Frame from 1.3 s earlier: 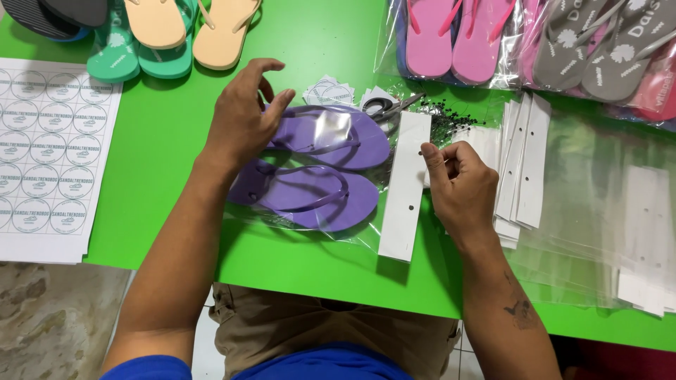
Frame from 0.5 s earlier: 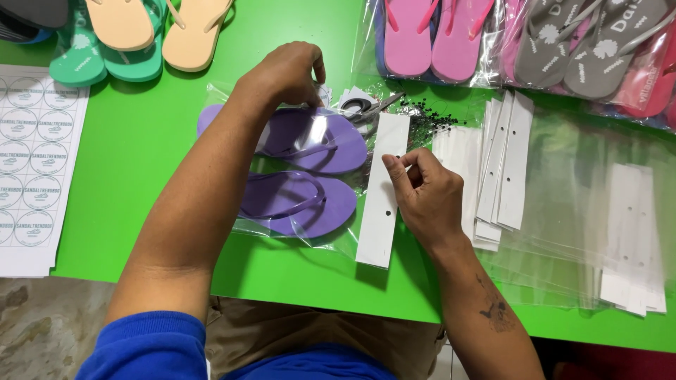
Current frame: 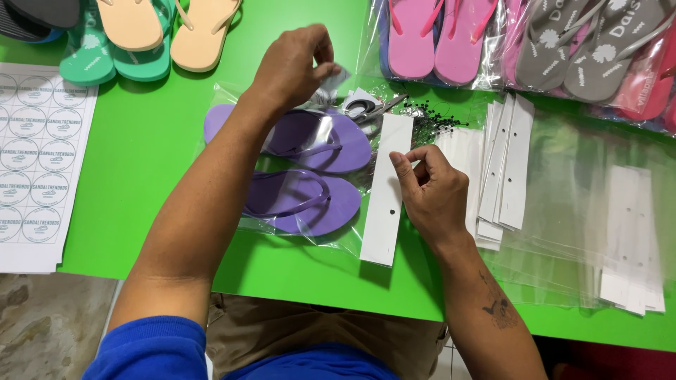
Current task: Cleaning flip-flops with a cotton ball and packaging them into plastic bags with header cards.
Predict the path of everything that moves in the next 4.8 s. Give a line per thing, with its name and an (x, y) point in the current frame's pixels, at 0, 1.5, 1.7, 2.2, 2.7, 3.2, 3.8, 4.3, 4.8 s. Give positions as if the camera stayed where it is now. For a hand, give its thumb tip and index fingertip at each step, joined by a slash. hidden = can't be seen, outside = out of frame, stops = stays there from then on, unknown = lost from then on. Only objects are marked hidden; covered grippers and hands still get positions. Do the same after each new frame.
clear bag of purple flip-flops with white header card: (300, 173) (286, 165) (286, 165) (286, 165) (288, 166) (299, 171) (296, 171) (306, 179) (305, 177)
small square paper logo label: (334, 80) (397, 148) (400, 155) (433, 135) (442, 143) (370, 180) (352, 186) (352, 186) (347, 182)
left hand: (341, 70)/(327, 63) (385, 149)/(382, 148) (386, 170)/(380, 166) (410, 186)/(390, 170) (425, 266)/(397, 237) (433, 280)/(418, 253) (435, 267)/(395, 254) (319, 140)/(324, 112) (312, 135)/(310, 98)
right hand: (394, 158)/(406, 166) (394, 161)/(396, 165) (421, 149)/(414, 157) (445, 139)/(444, 158) (454, 143)/(455, 161) (383, 178)/(387, 188) (365, 182)/(374, 188) (359, 183)/(367, 194) (363, 169)/(373, 186)

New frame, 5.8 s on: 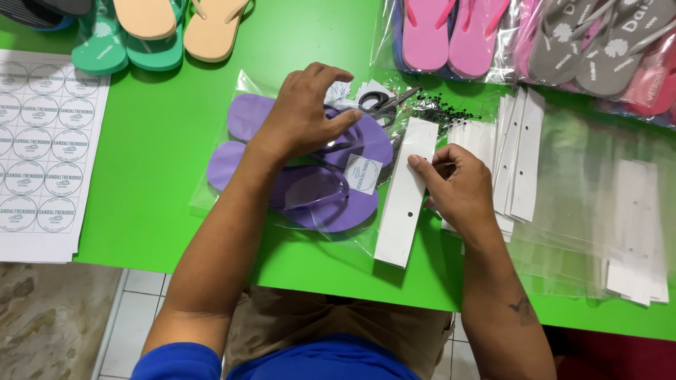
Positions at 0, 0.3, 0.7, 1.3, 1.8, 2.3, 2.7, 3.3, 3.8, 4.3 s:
clear bag of purple flip-flops with white header card: (316, 167) (322, 168) (326, 164) (363, 164) (373, 184) (371, 185) (370, 185) (373, 190) (374, 189) (386, 188)
small square paper logo label: (362, 174) (366, 172) (365, 169) (388, 122) (381, 141) (379, 145) (379, 146) (382, 154) (383, 153) (396, 152)
left hand: (359, 114)/(349, 81) (413, 116)/(400, 101) (411, 106)/(401, 112) (333, 59)/(328, 73) (362, 130)/(359, 107) (351, 111)/(346, 104) (362, 118)/(360, 107) (352, 100)/(350, 117) (326, 77)/(340, 109) (354, 98)/(367, 110)
right hand: (412, 160)/(428, 171) (421, 156)/(433, 163) (433, 144)/(436, 152) (452, 128)/(436, 126) (427, 137)/(429, 130) (426, 139)/(426, 133) (429, 132)/(424, 135) (453, 122)/(442, 136) (478, 119)/(460, 130) (494, 122)/(471, 130)

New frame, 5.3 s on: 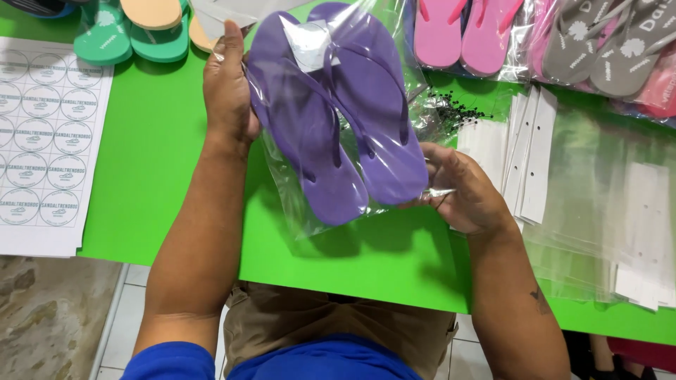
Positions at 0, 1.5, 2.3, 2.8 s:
clear bag of purple flip-flops with white header card: (330, 97) (464, 36) outside outside
small square paper logo label: (311, 45) outside hidden hidden
left hand: (231, 24)/(251, 29) (240, 31)/(284, 57) (245, 28)/(287, 55) (284, 42)/(294, 66)
right hand: (450, 157)/(400, 150) (453, 143)/(459, 148) (495, 23)/(496, 38) (552, 34)/(597, 18)

